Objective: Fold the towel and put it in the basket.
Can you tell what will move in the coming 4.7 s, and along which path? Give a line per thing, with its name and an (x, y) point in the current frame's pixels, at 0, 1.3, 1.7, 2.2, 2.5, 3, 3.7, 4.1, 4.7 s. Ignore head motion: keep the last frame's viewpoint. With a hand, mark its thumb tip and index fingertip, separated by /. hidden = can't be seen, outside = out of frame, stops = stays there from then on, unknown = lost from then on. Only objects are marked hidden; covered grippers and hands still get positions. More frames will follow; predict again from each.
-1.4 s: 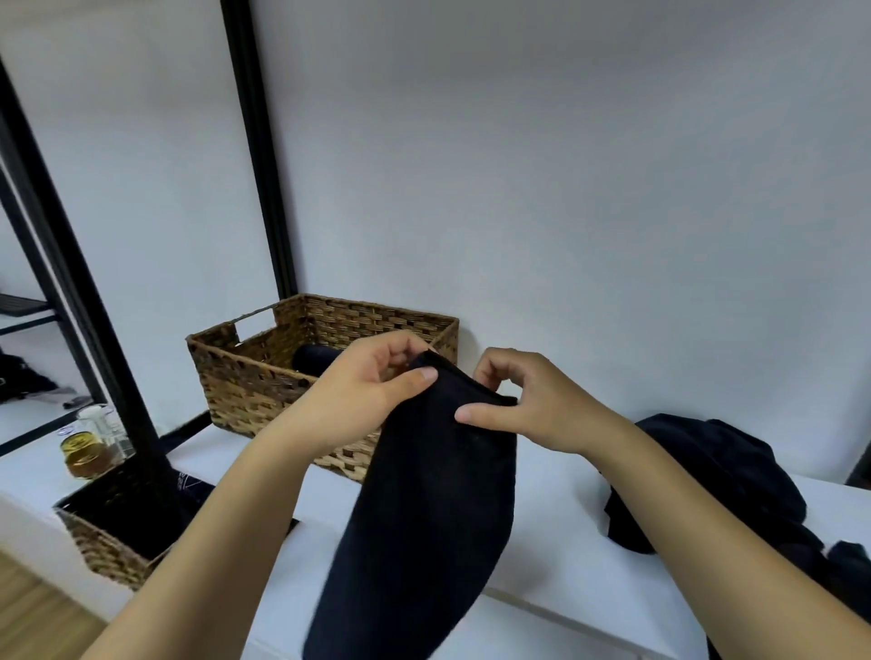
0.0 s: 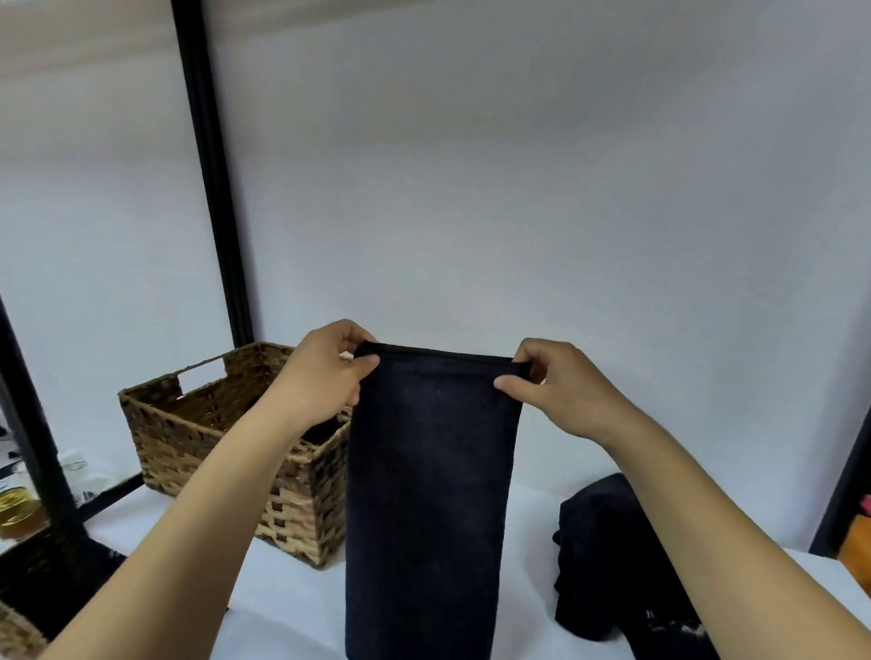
dark navy towel: (429, 504) (442, 579) (435, 565) (432, 580) (436, 570) (430, 567) (433, 564) (435, 552) (439, 540)
left hand: (369, 357)/(375, 352) (429, 574)/(426, 533) outside/(430, 603) outside/(380, 645) (385, 614)/(369, 617) outside/(450, 658) (406, 600)/(398, 616) (402, 594)/(413, 601) (425, 575)/(413, 589)
right hand: (497, 380)/(518, 386) (455, 567)/(469, 527) (451, 626)/(450, 571) outside (482, 634)/outside (420, 640)/(413, 610) (475, 604)/(487, 632) (448, 626)/(462, 618) (452, 609)/(465, 595)

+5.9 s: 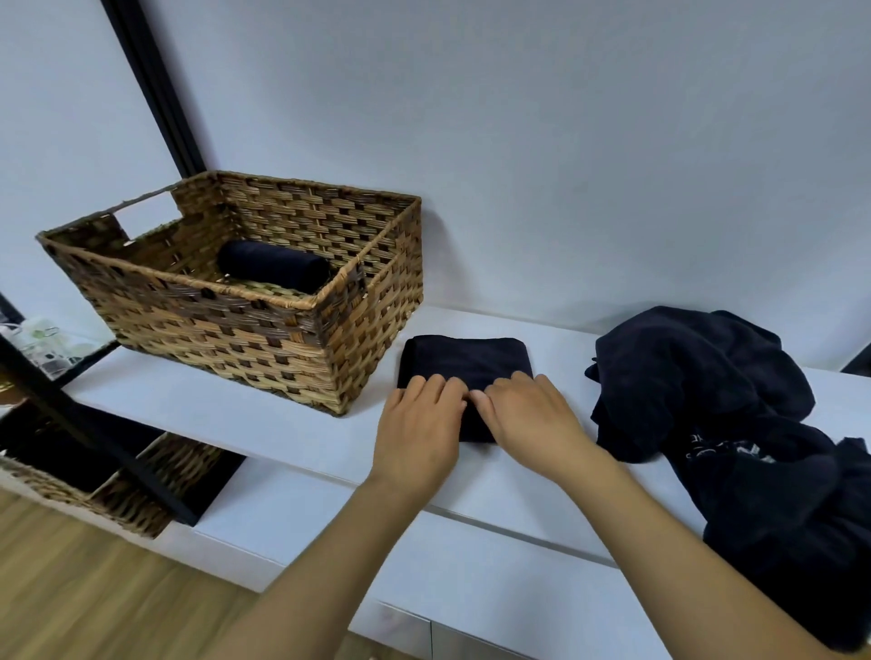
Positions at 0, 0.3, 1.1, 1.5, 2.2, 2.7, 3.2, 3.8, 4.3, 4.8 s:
dark navy towel: (465, 381) (465, 382) (474, 384) (478, 398) (484, 401) (492, 403) (459, 274) (227, 139) (294, 222) (349, 271)
left hand: (456, 403)/(454, 411) (460, 377)/(448, 396) (461, 354)/(448, 385) (461, 372)/(446, 400) (481, 366)/(459, 382) (480, 424)/(472, 396) (465, 296)/(454, 280) (248, 200)/(281, 135) (298, 248)/(307, 226) (333, 287)/(343, 261)
right hand: (476, 385)/(502, 417) (484, 398)/(504, 410) (483, 394)/(508, 411) (491, 357)/(506, 384) (500, 367)/(515, 391) (509, 359)/(519, 384) (454, 304)/(455, 260) (261, 201)/(264, 176) (317, 246)/(340, 221) (358, 294)/(387, 276)

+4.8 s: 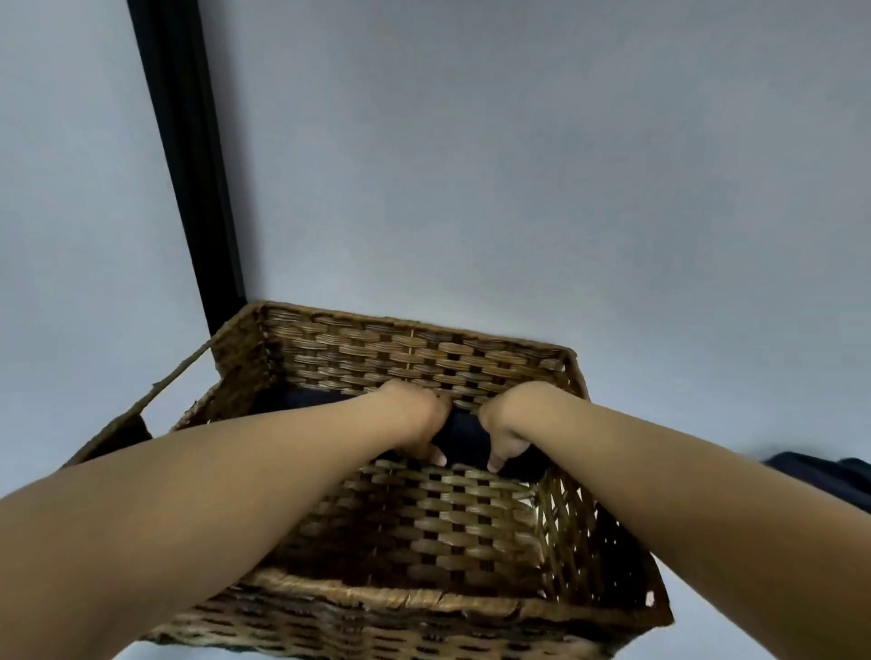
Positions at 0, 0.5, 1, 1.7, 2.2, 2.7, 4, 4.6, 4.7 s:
dark navy towel: (467, 438) (459, 440) (465, 437) (559, 479) stops
dark navy towel with white logo: (827, 476) (827, 476) (827, 476) (827, 476) (807, 522) (795, 484) (711, 415) (719, 425) (719, 432)
left hand: (446, 462)/(432, 413) (430, 440)/(441, 401) (435, 441)/(446, 406) (693, 393)/(682, 301) outside outside outside outside outside
right hand: (485, 471)/(496, 432) (483, 464)/(487, 419) (481, 452)/(495, 432) (701, 434)/(691, 368) outside outside outside outside outside

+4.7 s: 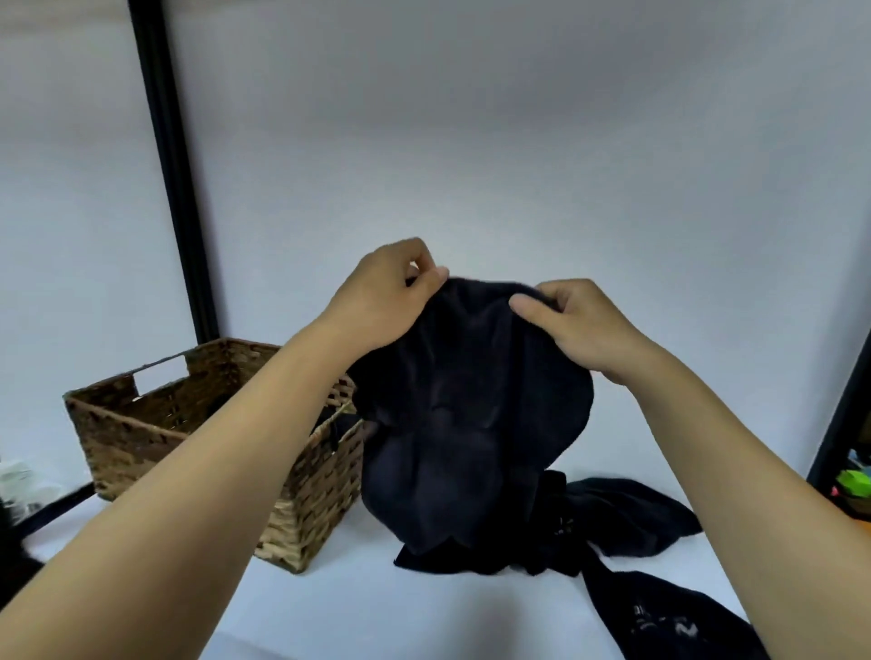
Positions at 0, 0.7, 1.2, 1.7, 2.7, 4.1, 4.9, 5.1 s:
dark navy towel with white logo: (465, 419) (467, 658) outside outside hidden outside (470, 552) (448, 564)
left hand: (446, 265)/(432, 286) (409, 595)/(363, 555) (363, 608)/outside outside unknown
right hand: (511, 298)/(535, 331) (507, 597)/(544, 584) (485, 603)/(496, 642) outside unknown

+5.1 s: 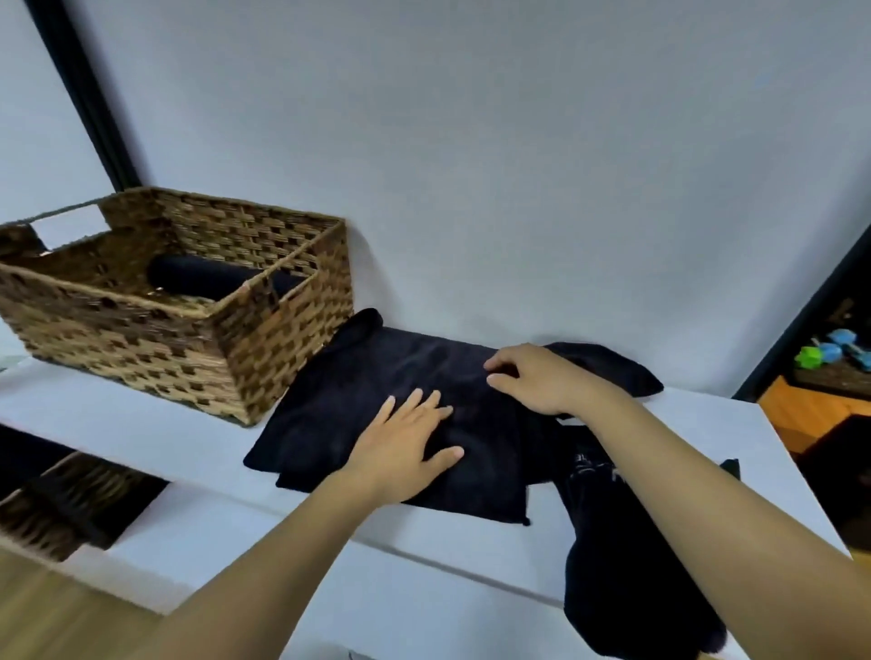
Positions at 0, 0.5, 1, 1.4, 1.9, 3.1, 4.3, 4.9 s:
dark navy towel with white logo: (415, 419) (387, 431) (371, 421) (347, 433) (294, 421) (247, 432) (93, 424) (130, 384)
left hand: (456, 445)/(447, 400) (392, 478)/(410, 434) (396, 501)/(387, 515) (351, 444)/(353, 455) (346, 448)/(332, 501) (282, 459)/(277, 472) (25, 160)/(63, 175) outside
right hand: (490, 374)/(486, 365) (472, 426)/(489, 432) (443, 538)/(454, 491) (441, 568)/(419, 542) (355, 446)/(365, 456) (284, 453)/(297, 473) (195, 545)/(238, 558) (447, 294)/(465, 336)

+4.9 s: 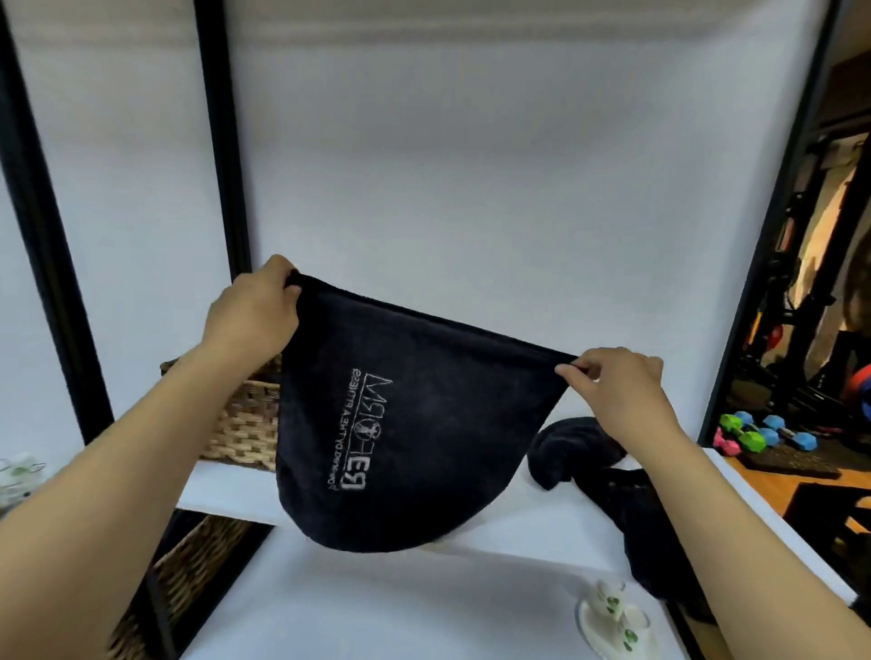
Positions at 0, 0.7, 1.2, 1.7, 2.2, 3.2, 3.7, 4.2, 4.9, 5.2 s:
dark navy towel with white logo: (408, 415) (572, 489) (553, 489) (529, 492) (502, 476) (470, 464) (545, 579) (587, 558) (493, 310) (496, 418)
left hand: (290, 284)/(289, 283) (379, 325)/(383, 346) (409, 326)/(407, 350) (485, 386)/(480, 394) (490, 385)/(494, 398) (465, 384)/(472, 387) (513, 472)/(522, 472) (504, 448)/(510, 446) (458, 266)/(461, 269) (457, 442)/(469, 431)
right hand: (559, 360)/(568, 378) (744, 346)/(747, 364) (660, 353)/(665, 367) (552, 388)/(558, 397) (503, 382)/(497, 396) (496, 428)/(508, 419) (617, 532)/(648, 526) (637, 464)/(633, 446) (541, 277)/(539, 278) (542, 438)/(541, 436)

